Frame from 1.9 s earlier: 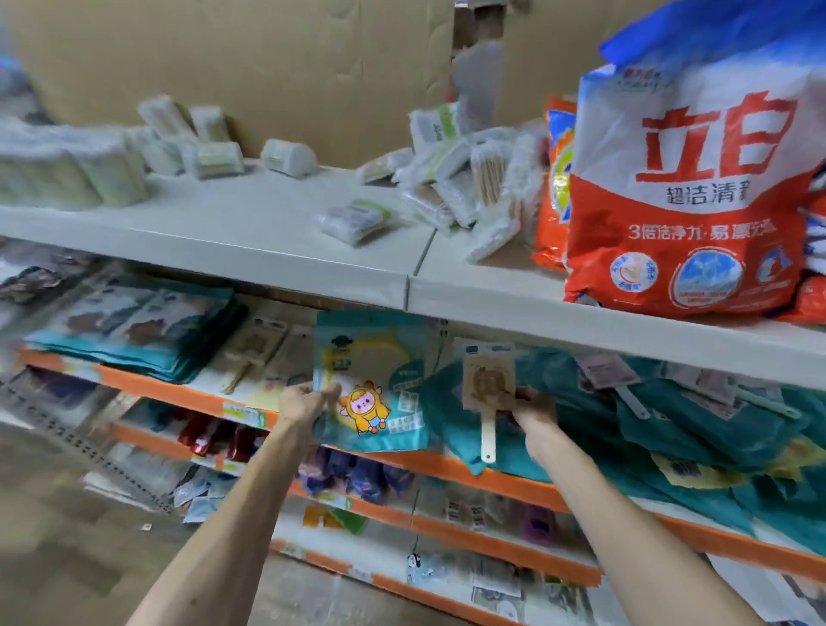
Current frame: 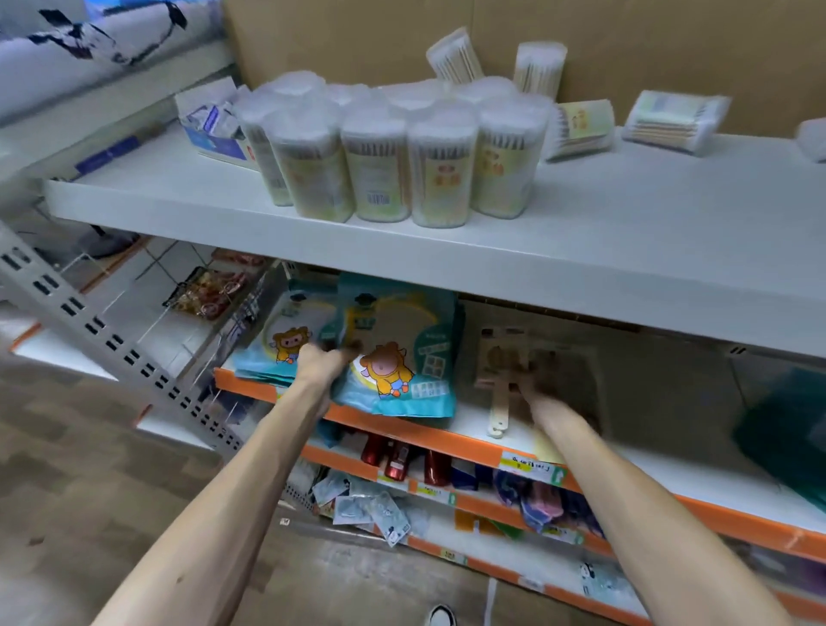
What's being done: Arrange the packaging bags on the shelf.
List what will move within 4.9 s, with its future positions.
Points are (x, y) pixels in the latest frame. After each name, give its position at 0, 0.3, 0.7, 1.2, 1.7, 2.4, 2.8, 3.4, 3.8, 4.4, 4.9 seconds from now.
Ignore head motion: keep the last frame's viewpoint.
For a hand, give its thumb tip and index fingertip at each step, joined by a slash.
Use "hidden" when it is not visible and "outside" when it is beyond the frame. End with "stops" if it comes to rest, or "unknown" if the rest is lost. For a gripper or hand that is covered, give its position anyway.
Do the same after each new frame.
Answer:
teal cartoon bag with yellow-rimmed item: (394, 348) (404, 349) (399, 344) (374, 335) (343, 338) (350, 319) stops
left hand: (365, 349)/(350, 349) (373, 334)/(364, 330) (366, 327)/(358, 323) (319, 321)/(309, 317) (256, 319)/(250, 315) (344, 341)/(347, 331) (544, 447)/(584, 390) outside outside outside outside
right hand: (538, 361)/(554, 388) (515, 389)/(527, 387) (514, 361)/(527, 371) (506, 368)/(523, 373) (452, 367)/(476, 349) (438, 382)/(458, 372) (599, 493)/(638, 439) outside outside outside outside

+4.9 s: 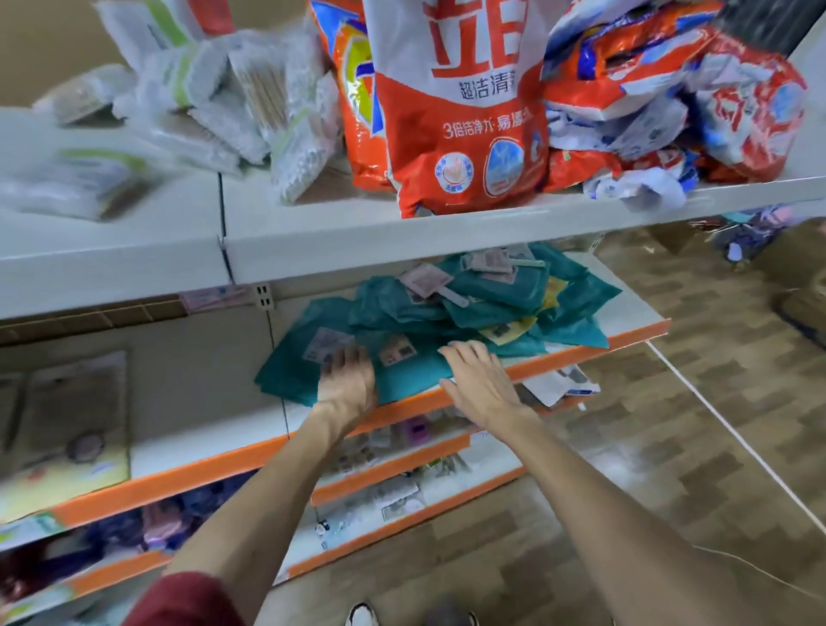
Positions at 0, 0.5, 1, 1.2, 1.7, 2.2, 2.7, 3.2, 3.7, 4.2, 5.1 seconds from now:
teal cartoon bag with blue-rimmed item: (316, 355) (316, 355) (320, 357) (318, 327) (340, 358) (339, 362) (342, 366) (313, 348) (306, 406) (93, 610) outside
white packaged hand mirror: (429, 281) (429, 281) (429, 281) (429, 281) (429, 281) (408, 304) (411, 333) (439, 325) (432, 389) (332, 521) outside
left hand: (368, 381)/(359, 344) (356, 398)/(337, 372) (344, 356)/(343, 342) (336, 308)/(324, 298) (312, 376)/(305, 369) (317, 381)/(296, 377) (310, 375)/(299, 369) (287, 359)/(280, 365) (269, 407)/(259, 416) outside outside
right hand: (442, 378)/(443, 345) (446, 371)/(446, 349) (428, 335)/(436, 315) (441, 313)/(448, 297) (443, 311)/(456, 295) (440, 336)/(433, 339) (412, 338)/(430, 344) (447, 338)/(451, 332) (448, 410)/(452, 421) (350, 550)/(353, 584) outside

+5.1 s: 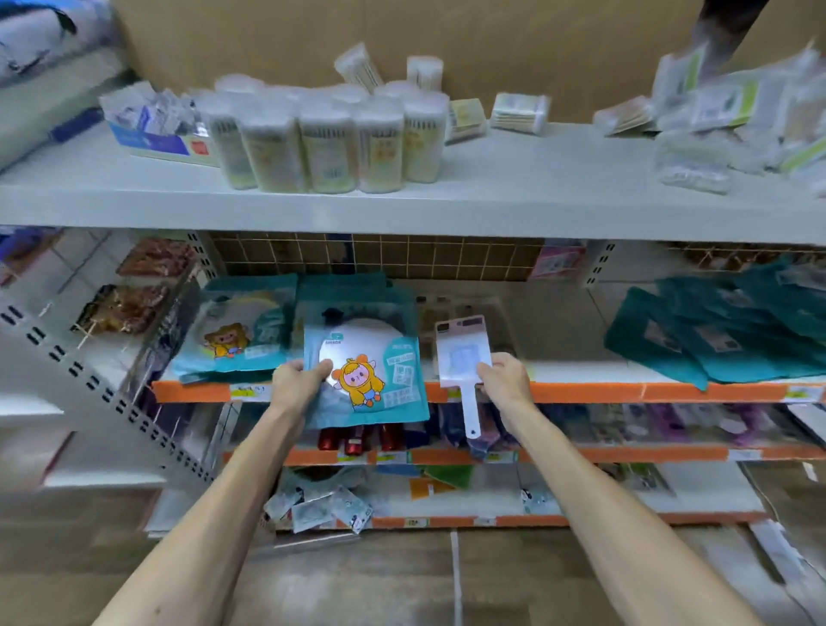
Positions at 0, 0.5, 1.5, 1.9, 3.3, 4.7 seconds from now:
teal cartoon bag with blue-rimmed item: (364, 359) (350, 320) (331, 315) (264, 311) (225, 321) hidden
white packaged hand mirror: (463, 356) (442, 324) stops
left hand: (331, 360)/(324, 376) (319, 332)/(312, 333) (300, 318)/(295, 322) (233, 310)/(228, 313) (504, 371)/(529, 318) outside
right hand: (480, 368)/(476, 369) (457, 324)/(458, 330) (454, 319)/(462, 320) (421, 322)/(443, 311) (555, 379)/(595, 336) outside

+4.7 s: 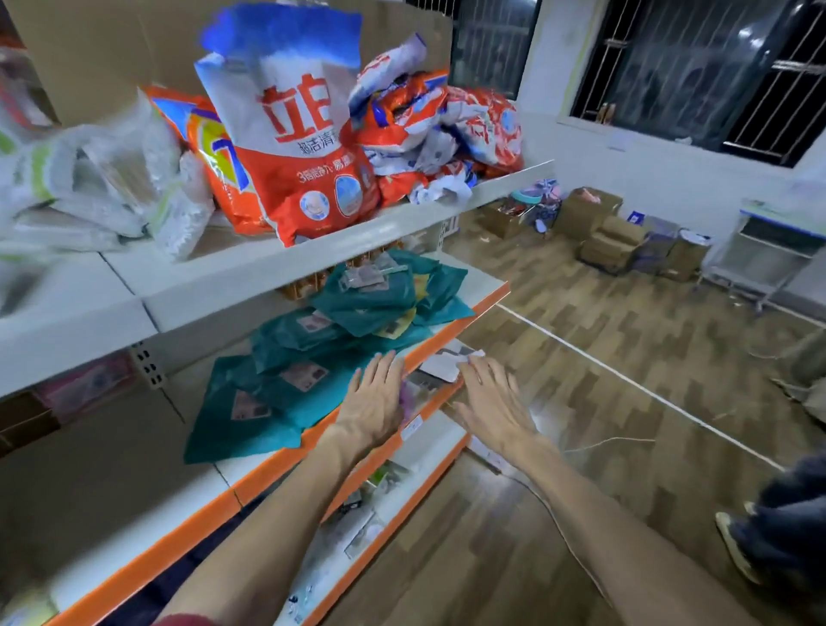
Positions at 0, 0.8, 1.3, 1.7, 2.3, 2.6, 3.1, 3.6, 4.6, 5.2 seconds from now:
teal cartoon bag with orange-rimmed item: (307, 385) (307, 385) (307, 385) (307, 385) (307, 385) (307, 385) (305, 388) (272, 366) (306, 385) (203, 423)
green packaged hand mirror: (365, 276) (365, 276) (365, 276) (363, 277) (365, 295) (375, 296) (392, 308) (376, 304) (373, 309) (286, 335)
left hand: (397, 397)/(398, 355) (296, 384)/(285, 358) (321, 386)/(309, 358) (333, 367)/(324, 340) (340, 375)/(324, 352) (320, 391)/(297, 378) (314, 389)/(258, 395) (267, 332)/(238, 352) (300, 375)/(291, 385) (169, 441)/(177, 454)
right hand: (457, 403)/(463, 363) (364, 346)/(364, 325) (385, 296)/(379, 282) (367, 294)/(365, 272) (370, 304)/(381, 298) (378, 279)/(382, 295) (394, 303)/(398, 310) (377, 297)/(381, 301) (376, 302)/(375, 302) (287, 322)/(280, 323)

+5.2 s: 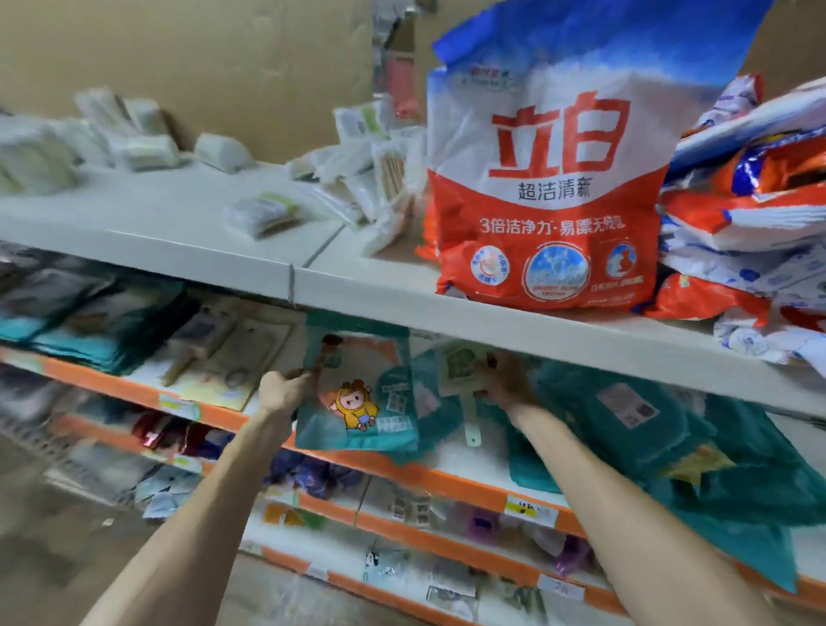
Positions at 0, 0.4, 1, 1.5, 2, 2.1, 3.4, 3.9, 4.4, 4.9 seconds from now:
teal cartoon bag with orange-rimmed item: (357, 383) (118, 413) outside outside (35, 307) (53, 305) (104, 315) (129, 320) stops
green packaged hand mirror: (462, 372) (285, 363) (144, 356) (168, 312) (187, 294) (188, 297) (196, 332) stops
left hand: (319, 376)/(315, 388) (92, 416)/(96, 424) outside outside (4, 296)/outside (20, 296)/(16, 308) (70, 286)/(58, 297) (72, 292)/(80, 285) (136, 305)/(159, 272) (220, 408)/(254, 359)
right hand: (473, 362)/(471, 357) (287, 364)/(290, 362) (144, 356)/(137, 358) (156, 310)/(177, 311) (176, 289)/(188, 292) (176, 286)/(188, 290) (194, 335)/(207, 339) (181, 333)/(204, 322) (161, 324)/(183, 338) (252, 457)/(296, 434)

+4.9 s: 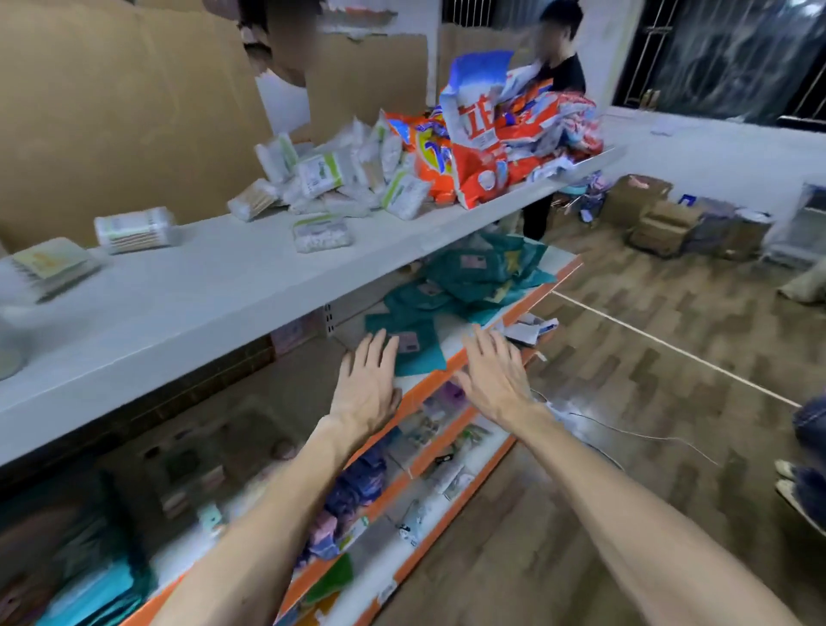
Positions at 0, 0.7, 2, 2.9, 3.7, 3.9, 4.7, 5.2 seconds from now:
teal cartoon bag with orange-rimmed item: (407, 343) (407, 343) (407, 343) (407, 343) (418, 334) (420, 332) (417, 333) (419, 308)
teal cartoon bag with orange-rimmed item: (471, 268) (471, 268) (471, 268) (471, 268) (485, 256) (480, 265) (473, 292) (472, 292)
left hand: (397, 387)/(390, 336) (516, 348)/(511, 311) (448, 324)/(431, 308) (436, 345)/(407, 339) (444, 342)/(429, 335) (443, 342)/(428, 335) (446, 346)/(425, 338) (427, 290)/(418, 286)
right hand: (456, 371)/(467, 331) (574, 338)/(578, 308) (483, 287)/(477, 271) (480, 288)/(477, 268) (479, 255)/(485, 261) (488, 245)/(488, 248) (491, 292)/(497, 295) (488, 292)/(491, 294)

